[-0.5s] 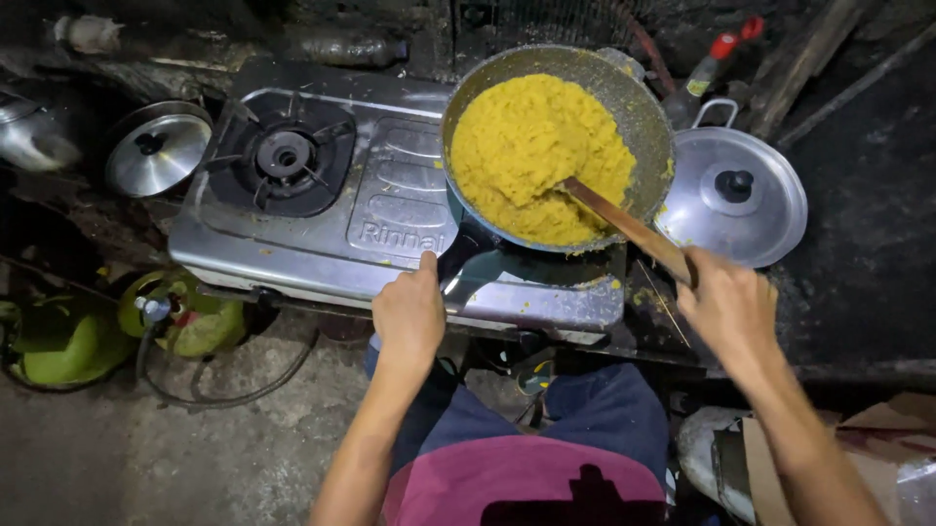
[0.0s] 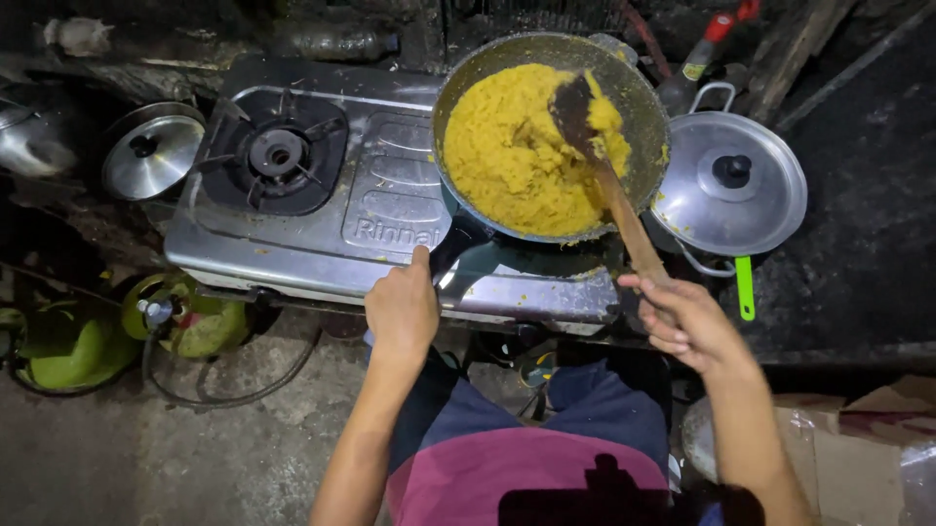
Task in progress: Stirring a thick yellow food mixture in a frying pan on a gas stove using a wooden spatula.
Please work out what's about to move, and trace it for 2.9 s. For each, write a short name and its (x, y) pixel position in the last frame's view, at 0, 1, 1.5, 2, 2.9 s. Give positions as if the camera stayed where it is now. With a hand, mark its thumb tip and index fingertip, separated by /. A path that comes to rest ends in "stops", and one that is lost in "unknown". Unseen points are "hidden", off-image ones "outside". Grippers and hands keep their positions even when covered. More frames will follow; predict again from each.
wooden spatula: (611, 193) (690, 158) (608, 213) (580, 197) (713, 134)
right hand: (642, 280)/(628, 281) (795, 184)/(803, 181) (670, 258)/(672, 231) (653, 266)/(654, 258) (806, 200)/(829, 198)

